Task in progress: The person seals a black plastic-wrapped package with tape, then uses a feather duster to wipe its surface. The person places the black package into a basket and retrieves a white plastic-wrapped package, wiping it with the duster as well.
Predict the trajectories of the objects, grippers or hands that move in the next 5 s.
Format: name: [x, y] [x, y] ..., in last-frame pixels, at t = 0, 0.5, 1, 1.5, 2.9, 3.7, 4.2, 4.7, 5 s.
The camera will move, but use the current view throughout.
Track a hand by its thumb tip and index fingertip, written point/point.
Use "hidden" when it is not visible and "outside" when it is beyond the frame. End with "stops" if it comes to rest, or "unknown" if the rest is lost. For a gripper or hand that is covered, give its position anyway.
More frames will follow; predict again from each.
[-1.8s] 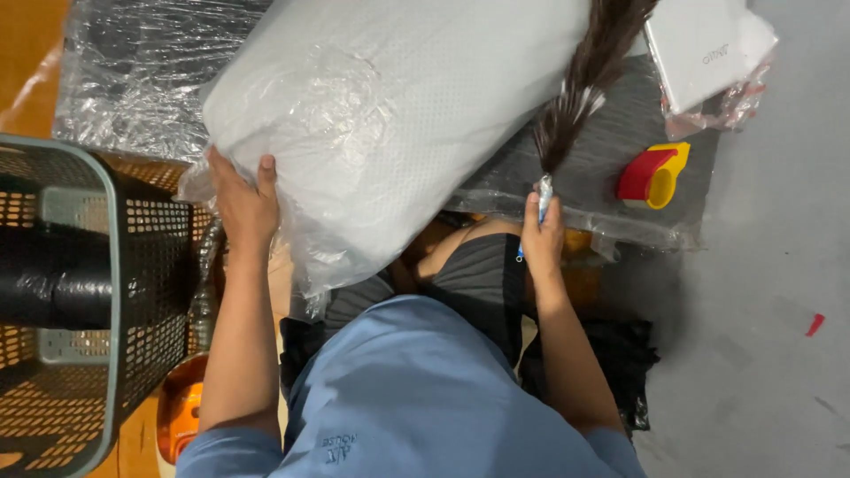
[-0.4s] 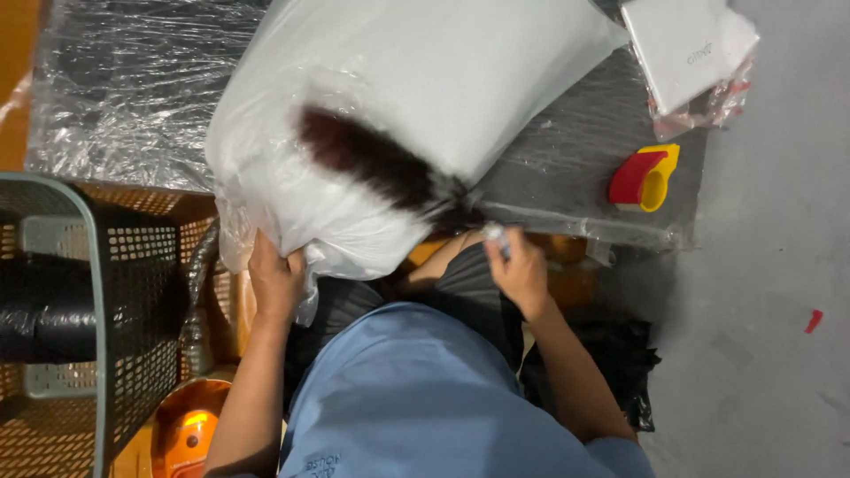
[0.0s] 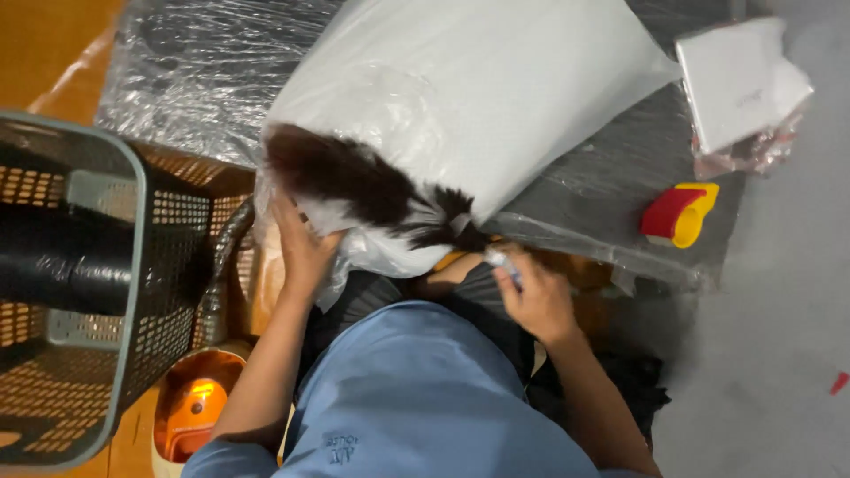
white pillow in clear plastic bag: [452, 106] [452, 105] [446, 109] [434, 102] [446, 117] [486, 95] [480, 88] [467, 92] [471, 102]
brown feather duster with blue handle: [405, 206] [358, 185] [507, 91] outside [642, 150] stops
left hand: [344, 227]/[283, 183] [350, 235]/[307, 194] [357, 234]/[308, 189] [360, 229]/[300, 183] [337, 214]/[245, 145] [397, 208]/[384, 193] [363, 213]/[401, 187] [383, 221]/[370, 218] [361, 241]/[315, 195]
right hand: [504, 266]/[516, 258] [433, 277]/[441, 260] [559, 176]/[551, 179] [614, 72]/[632, 54] [487, 253]/[498, 233] [443, 260]/[506, 207] [387, 234]/[377, 203] [433, 276]/[448, 243] [429, 276]/[426, 248]

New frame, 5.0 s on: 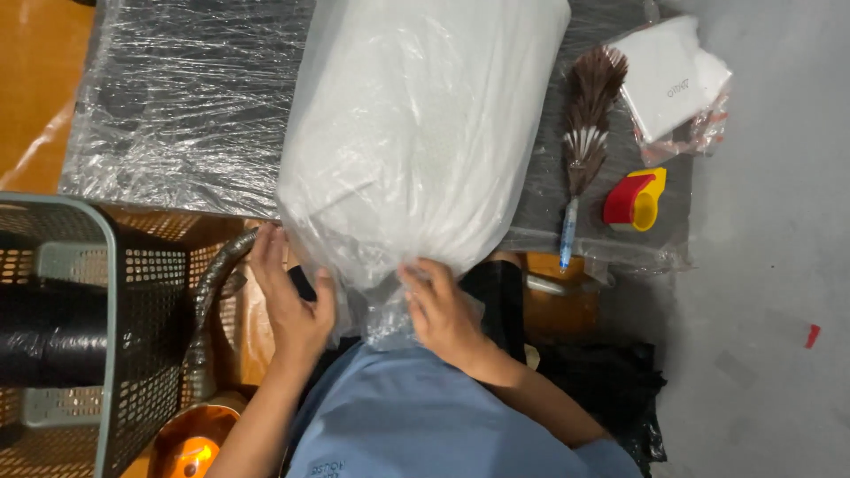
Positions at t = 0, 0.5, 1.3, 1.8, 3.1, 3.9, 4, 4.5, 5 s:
white pillow in clear plastic bag: [418, 126] [406, 137] [404, 142] [404, 128] [414, 131] [417, 145] [412, 144] [408, 153] [402, 141]
brown feather duster with blue handle: [584, 149] [584, 149] [616, 138] [550, 120] outside [383, 142] [403, 174] [468, 173] [549, 165]
left hand: [334, 270]/[282, 231] [408, 270]/[352, 209] [319, 240]/[310, 196] [316, 237]/[309, 196] [417, 264]/[353, 229] [406, 276]/[348, 221] [387, 284]/[322, 227] [225, 238]/[198, 212] [364, 262]/[318, 225]
right hand: [406, 295]/[398, 268] [434, 307]/[426, 305] [595, 230]/[592, 224] [550, 223]/[560, 220] [574, 11]/outside [487, 230]/[481, 199] [512, 243]/[509, 209] [508, 306]/[509, 279] [528, 289]/[523, 275]

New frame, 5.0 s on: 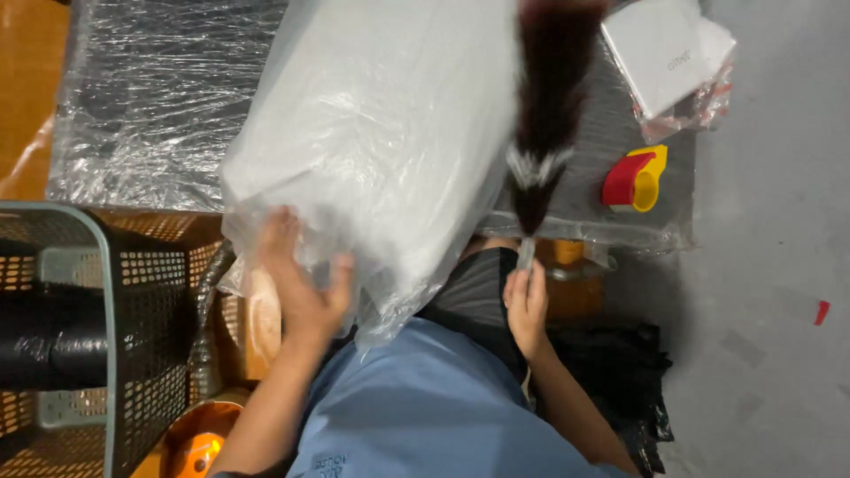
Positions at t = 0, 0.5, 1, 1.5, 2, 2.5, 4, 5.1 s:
white pillow in clear plastic bag: [385, 126] [377, 106] [357, 113] [356, 107] [355, 104] [351, 112] [381, 133] [402, 131]
brown feather duster with blue handle: [542, 146] [422, 173] [634, 60] [601, 8] [558, 37] [559, 138] [305, 228] [329, 85]
left hand: [350, 253]/[299, 217] [378, 261]/[373, 208] [300, 236]/[281, 195] [302, 237]/[285, 206] [321, 238]/[284, 196] [314, 243]/[284, 198] [233, 251]/[144, 227] [367, 261]/[292, 225]
right hand: [525, 275]/[519, 260] [476, 285]/[485, 261] [625, 173]/[646, 148] [611, 61]/[619, 29] [572, 168]/[578, 152] [534, 253]/[536, 257] [429, 309]/[419, 277] [456, 132]/[441, 95]

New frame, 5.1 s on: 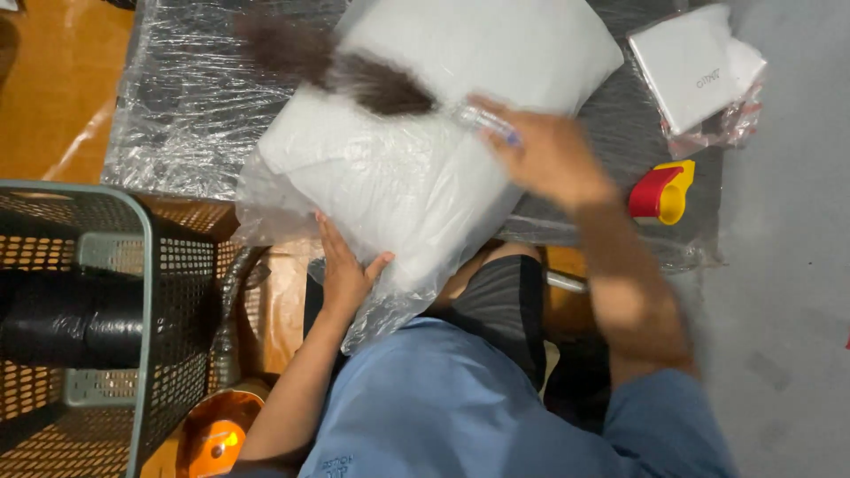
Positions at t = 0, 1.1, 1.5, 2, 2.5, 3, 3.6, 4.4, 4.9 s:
white pillow in clear plastic bag: [432, 133] [430, 130] [429, 127] [450, 107] [464, 98] [458, 116] [454, 122] stops
brown feather duster with blue handle: [372, 82] [626, 97] [606, 96] [606, 96] [606, 96] [606, 96] [606, 96] [606, 96] [614, 97]
left hand: [392, 257]/[323, 218] [361, 278]/[315, 230] [324, 179]/[260, 141] [377, 219]/[319, 189] [390, 200]/[339, 165] [358, 240]/[340, 206] [393, 240]/[350, 213] [394, 239]/[387, 211] [390, 256]/[366, 219]
right hand: [489, 132]/[477, 96] [585, 198]/[623, 178] [460, 259]/[481, 233] [494, 240]/[521, 215] [514, 227]/[575, 200] [523, 263]/[532, 243] [492, 263]/[507, 247] [576, 191]/[590, 187] [613, 185]/[602, 199]

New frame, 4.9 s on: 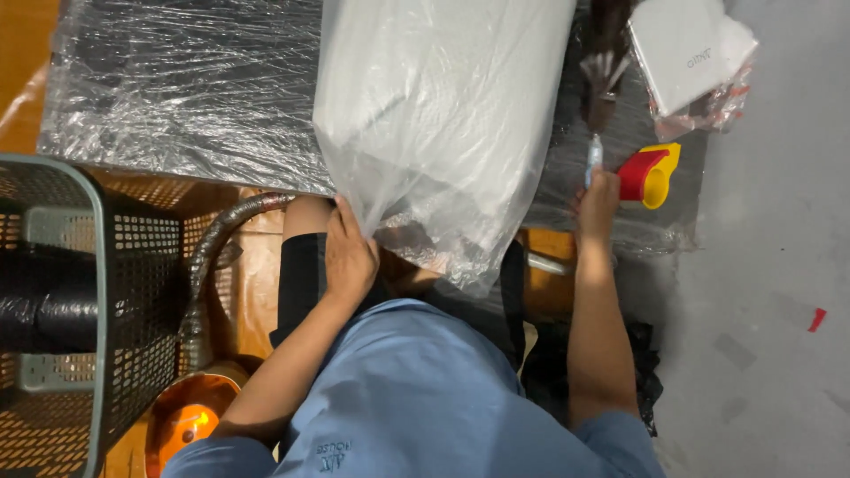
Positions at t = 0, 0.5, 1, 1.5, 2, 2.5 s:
white pillow in clear plastic bag: [438, 100] [436, 99] [433, 89] [444, 93] [450, 82] [453, 68]
brown feather duster with blue handle: [603, 73] [480, 155] [586, 94] [612, 118] stops
left hand: [367, 238]/[340, 198] [366, 241]/[340, 199] [363, 243]/[337, 199] [323, 197]/[281, 154] [409, 167]/[332, 129] [380, 223]/[358, 164]
right hand: [598, 167]/[586, 181] [545, 238]/[547, 235] [554, 211]/[558, 214] [516, 206]/[556, 195] [484, 198]/[508, 181] [385, 233]/[377, 185]

